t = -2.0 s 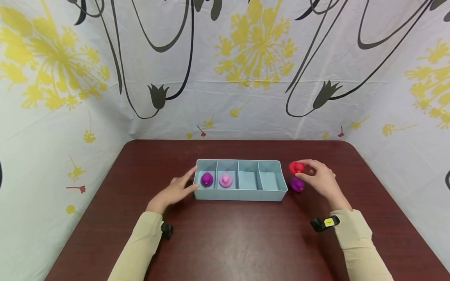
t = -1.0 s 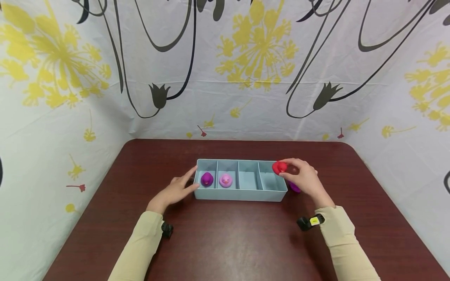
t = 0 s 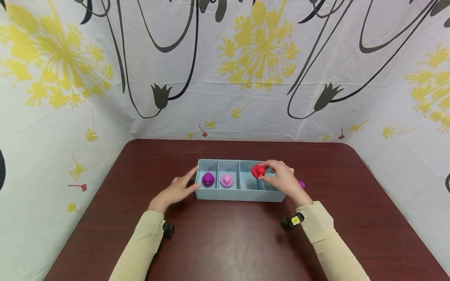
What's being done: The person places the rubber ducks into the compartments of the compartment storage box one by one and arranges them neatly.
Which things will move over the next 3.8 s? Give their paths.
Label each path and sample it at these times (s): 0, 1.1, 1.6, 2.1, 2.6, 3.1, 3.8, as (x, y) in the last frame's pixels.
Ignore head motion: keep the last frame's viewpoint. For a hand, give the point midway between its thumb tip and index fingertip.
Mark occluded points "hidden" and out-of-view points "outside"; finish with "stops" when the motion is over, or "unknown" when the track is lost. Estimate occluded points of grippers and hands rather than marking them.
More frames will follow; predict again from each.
red rubber duck: (259, 171) (248, 178) stops
right hand: (263, 173) (253, 179) (253, 182) (253, 183) (252, 181) (257, 175) (267, 174)

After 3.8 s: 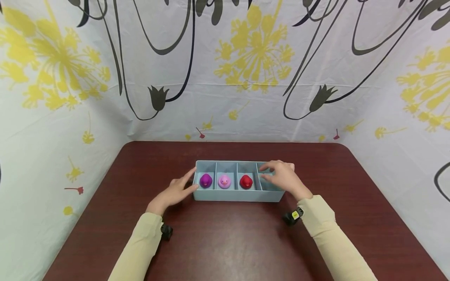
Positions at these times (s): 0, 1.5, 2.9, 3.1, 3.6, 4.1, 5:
purple rubber duck: (295, 185) (295, 185) (296, 184) (296, 183) (297, 179) (295, 176) (293, 173)
right hand: (264, 174) (301, 180) (301, 185) (302, 183) (302, 180) (301, 178) (298, 175)

